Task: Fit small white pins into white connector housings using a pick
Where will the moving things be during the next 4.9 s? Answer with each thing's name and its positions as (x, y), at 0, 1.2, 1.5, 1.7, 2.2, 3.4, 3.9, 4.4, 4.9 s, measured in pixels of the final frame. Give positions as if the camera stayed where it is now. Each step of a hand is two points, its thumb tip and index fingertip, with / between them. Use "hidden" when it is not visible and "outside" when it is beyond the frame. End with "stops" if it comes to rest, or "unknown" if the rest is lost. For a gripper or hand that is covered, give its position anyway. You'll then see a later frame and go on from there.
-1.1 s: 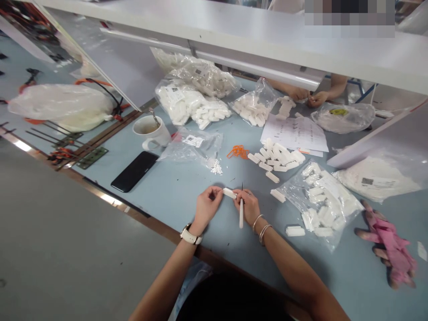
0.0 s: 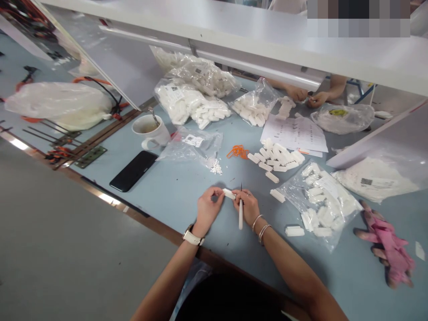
left hand: (222, 194)/(222, 195) (220, 175)/(223, 176) (220, 182)/(220, 185) (219, 191)/(218, 196) (224, 192)/(221, 197) (225, 193)/(223, 196) (215, 183)/(216, 185) (215, 174)/(215, 176) (217, 185)/(217, 188)

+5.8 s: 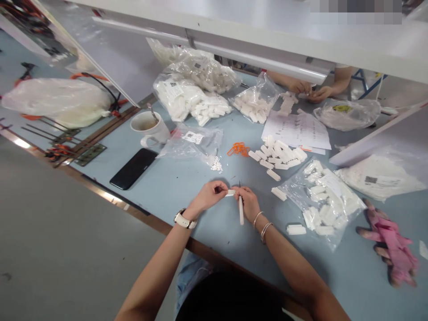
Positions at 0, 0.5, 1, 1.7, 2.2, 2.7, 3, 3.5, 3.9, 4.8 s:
left hand: (227, 192)/(227, 194) (227, 192)/(227, 194) (226, 191)/(226, 194) (231, 190)/(233, 192) (224, 189)/(225, 190) (225, 190)/(229, 189) (227, 192)/(230, 193) (226, 190)/(226, 187) (221, 180)/(221, 183) (223, 193)/(224, 195)

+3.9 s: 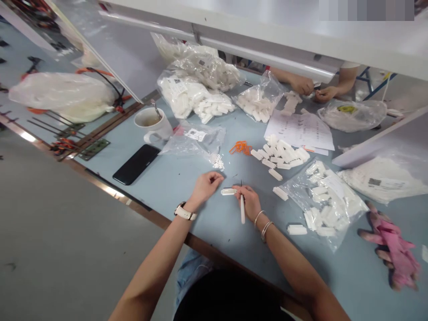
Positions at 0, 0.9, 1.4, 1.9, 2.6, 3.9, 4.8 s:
white-handled pick: (242, 206) (242, 207) (242, 208) (242, 209) (244, 210) (247, 173) (239, 196)
left hand: (223, 178)/(222, 181) (224, 191)/(225, 193) (226, 191)/(227, 192) (227, 192)/(227, 192) (225, 194)/(225, 188) (224, 186)/(226, 183) (226, 187)/(226, 184)
right hand: (240, 195)/(234, 199) (237, 195)/(233, 199) (238, 195)/(234, 201) (239, 195)/(234, 202) (239, 196)/(236, 201) (235, 166)/(240, 170) (230, 183)/(233, 191)

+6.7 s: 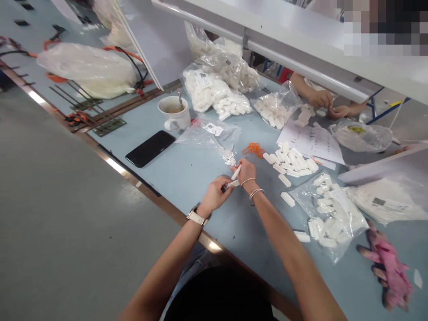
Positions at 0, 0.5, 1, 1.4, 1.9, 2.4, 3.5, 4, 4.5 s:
white-handled pick: (237, 172) (252, 186) (248, 194) (245, 198) (252, 190) (241, 175) (244, 193) (253, 176) (239, 168)
right hand: (232, 167)/(237, 167) (240, 176)/(248, 179) (240, 181)/(243, 188) (240, 183)/(237, 189) (243, 179)/(242, 183) (238, 167)/(238, 171) (242, 182)/(240, 185) (236, 175)/(247, 174) (237, 165)/(239, 165)

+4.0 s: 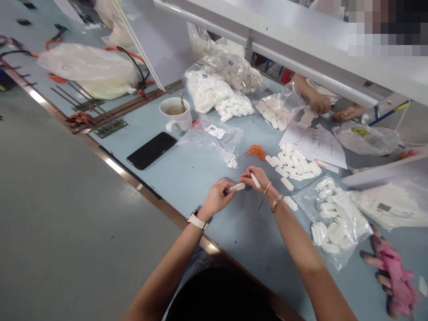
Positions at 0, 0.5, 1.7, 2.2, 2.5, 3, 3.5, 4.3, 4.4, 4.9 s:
white-handled pick: (255, 179) (241, 170) (247, 205) (243, 169) (242, 165) (259, 185) (253, 194) (251, 204) (257, 193) (237, 173)
right hand: (238, 177)/(248, 177) (238, 167)/(241, 167) (245, 191)/(239, 191) (243, 163)/(238, 163) (242, 158)/(239, 159) (246, 176)/(255, 179) (244, 184)/(250, 188) (248, 192)/(242, 189) (251, 186)/(247, 187) (236, 167)/(229, 167)

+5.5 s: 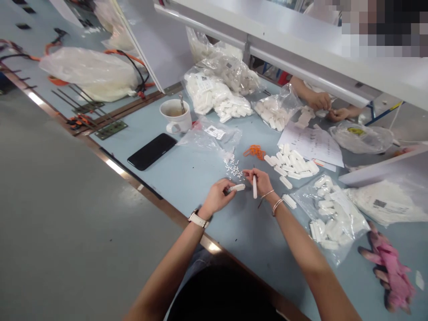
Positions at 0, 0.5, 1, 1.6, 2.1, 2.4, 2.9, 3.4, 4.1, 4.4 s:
white-handled pick: (255, 185) (251, 190) (250, 188) (250, 198) (246, 198) (242, 199) (243, 195) (248, 185) (251, 201) (247, 201)
right hand: (247, 178)/(251, 181) (247, 182)/(248, 186) (244, 178)/(246, 183) (239, 191)/(247, 191) (238, 190)/(244, 191) (238, 190)/(242, 192) (237, 188)/(243, 189) (243, 181)/(246, 181) (240, 191)/(247, 195) (240, 190)/(243, 194)

